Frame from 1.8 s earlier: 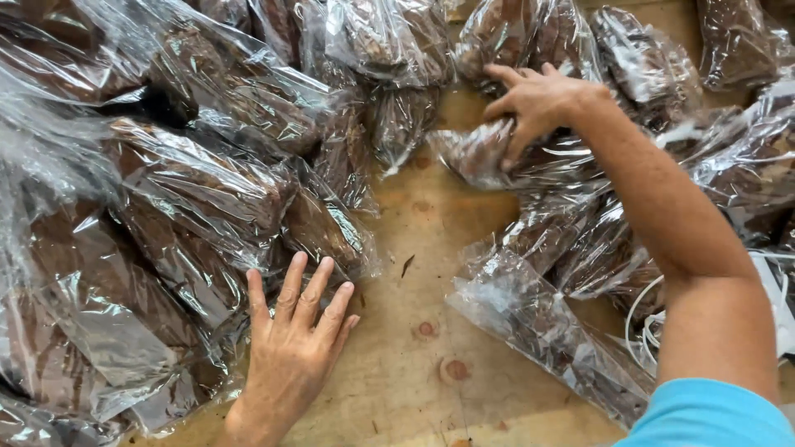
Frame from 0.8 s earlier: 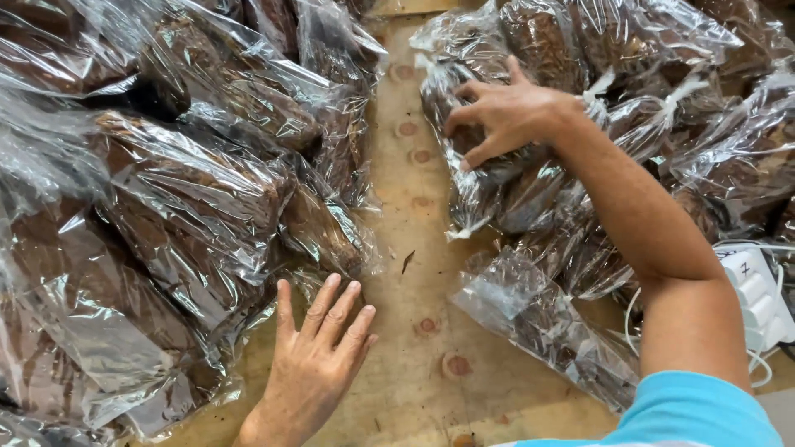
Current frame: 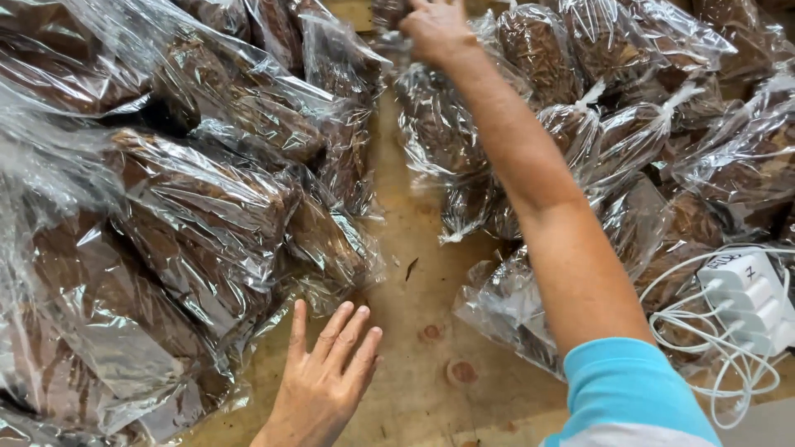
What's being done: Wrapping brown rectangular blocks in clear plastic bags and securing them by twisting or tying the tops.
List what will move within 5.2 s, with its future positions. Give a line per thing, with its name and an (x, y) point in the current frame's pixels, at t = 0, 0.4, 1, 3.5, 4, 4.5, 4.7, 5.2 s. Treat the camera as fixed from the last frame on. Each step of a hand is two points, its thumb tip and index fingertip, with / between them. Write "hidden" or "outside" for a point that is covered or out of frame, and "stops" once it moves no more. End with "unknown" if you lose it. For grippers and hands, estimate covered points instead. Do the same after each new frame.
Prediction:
brown block in knotted clear bag: hidden hidden hidden (377, 318) (377, 318) (383, 296) (364, 346) outside
long brown block in knotted clear bag: (437, 124) (434, 158) (406, 175) (406, 175) hidden hidden hidden hidden
left hand: (379, 356)/(376, 336) (385, 366)/(385, 346) (399, 407)/(392, 382) (392, 404)/(381, 366) (403, 409)/(383, 372) (401, 407)/(391, 377) (402, 418)/(395, 396) outside
right hand: (403, 63)/(399, 49) (478, 89)/(456, 78) outside unknown

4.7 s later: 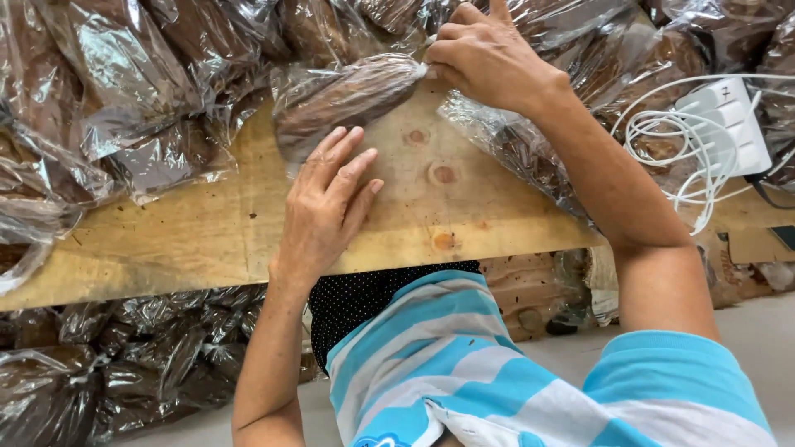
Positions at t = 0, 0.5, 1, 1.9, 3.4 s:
brown block in knotted clear bag: (348, 102) (358, 168) (331, 174) (332, 179) (335, 171)
left hand: (379, 179)/(374, 151) (373, 165)/(365, 143) (330, 163)/(326, 157) (340, 130)/(313, 151) (354, 173)/(344, 142)
right hand: (428, 72)/(432, 65) (390, 157)/(392, 165) (342, 153)/(355, 135) (352, 144)/(363, 156) (405, 7)/outside

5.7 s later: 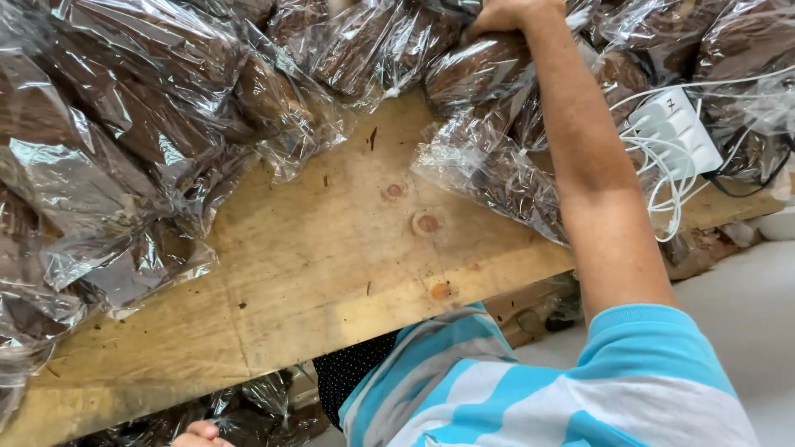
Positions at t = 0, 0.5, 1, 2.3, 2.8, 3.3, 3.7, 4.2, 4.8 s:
brown block in open clear bag: hidden hidden hidden hidden hidden (407, 181) (315, 223) hidden hidden

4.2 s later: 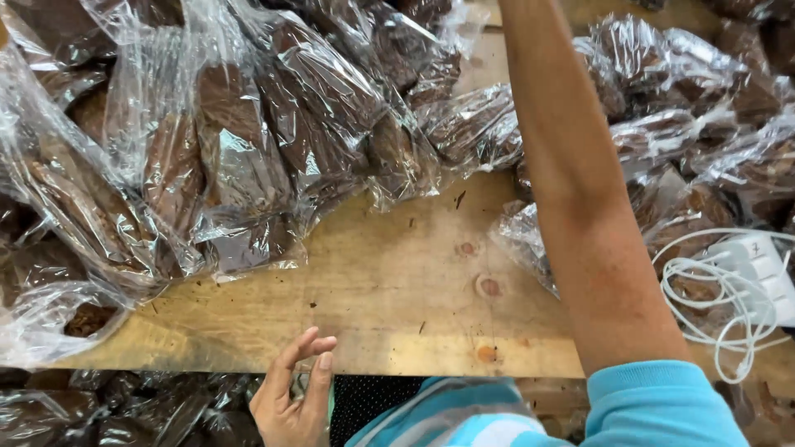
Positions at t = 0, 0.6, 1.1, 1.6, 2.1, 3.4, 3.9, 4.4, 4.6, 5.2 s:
slim brown block in clear bag: hidden (492, 50) (498, 34) (533, 7) (406, 253) (436, 336) (436, 337) (489, 355) (449, 354) (462, 344)
left hand: (328, 355)/(313, 330) (335, 360)/(336, 345) (356, 345)/(351, 333) (364, 332)/(357, 314) (403, 268)/(353, 183) (400, 317)/(392, 310) (404, 324)/(384, 306) unknown
right hand: (403, 7)/outside (555, 74)/(563, 63) (478, 43)/(493, 65) (548, 21)/(551, 39) (484, 271)/(484, 266) (444, 323)/(453, 304) (503, 334)/(491, 328) (492, 323)/(490, 331) (505, 329)/(502, 339) (482, 366)/(436, 304)

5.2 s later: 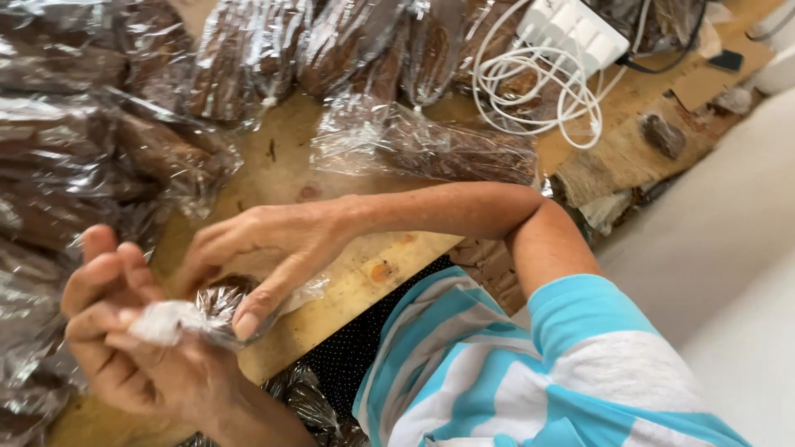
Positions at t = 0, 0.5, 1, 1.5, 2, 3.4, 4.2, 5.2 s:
slim brown block in clear bag: (224, 308) (206, 289) (235, 262) (207, 269) (261, 253) hidden hidden hidden
long brown block in knotted clear bag: (226, 62) (226, 62) (226, 62) (226, 62) (226, 62) (226, 62) (159, 153) (154, 311)
left hand: (125, 341)/(134, 320) (287, 281)/(164, 250) (298, 279)/(220, 252) (279, 273)/(174, 276) (310, 292)/(259, 278) outside (90, 299)/(79, 225) (150, 378)/(54, 329)
right hand: (237, 318)/(170, 292) (210, 300)/(183, 274) (191, 196)/(190, 167) (182, 244)/(169, 231) (199, 217)/(190, 215) (237, 21)/outside (146, 161)/(106, 158) (165, 276)/(168, 263)

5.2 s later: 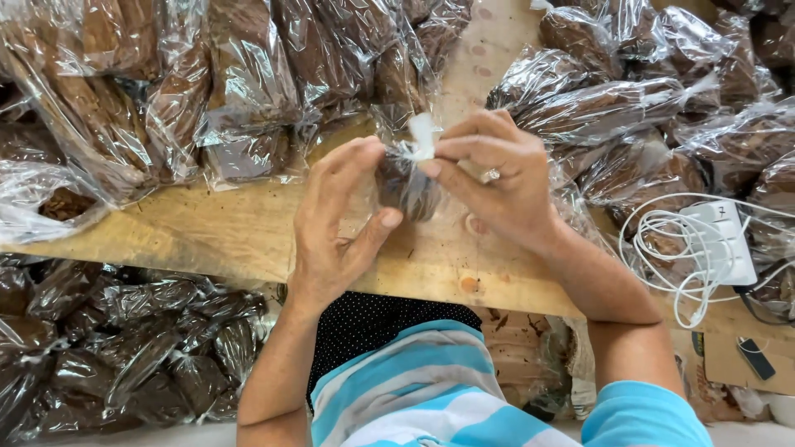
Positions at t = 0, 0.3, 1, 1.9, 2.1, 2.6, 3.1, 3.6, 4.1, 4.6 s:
long brown block in knotted clear bag: (407, 180) (423, 196) (460, 202) (533, 199) (540, 199) (522, 204) (502, 221) (462, 196) (431, 216) (408, 187)
left hand: (397, 218)/(369, 139) (417, 186)/(413, 167) (458, 184)/(448, 175) (490, 192)/(483, 175) (490, 190)/(492, 183) (469, 180)/(463, 176) (479, 155)/(477, 151) (490, 209)/(454, 105) (449, 208)/(442, 176) (397, 233)/(386, 194)
right hand: (426, 167)/(434, 161) (427, 181)/(434, 176) (463, 181)/(479, 184) (494, 175)/(489, 176) (494, 177)/(494, 183) (473, 168)/(468, 166) (477, 198)/(441, 177) (472, 136)/(453, 119) (515, 76)/(513, 73) (447, 120)/(456, 115)

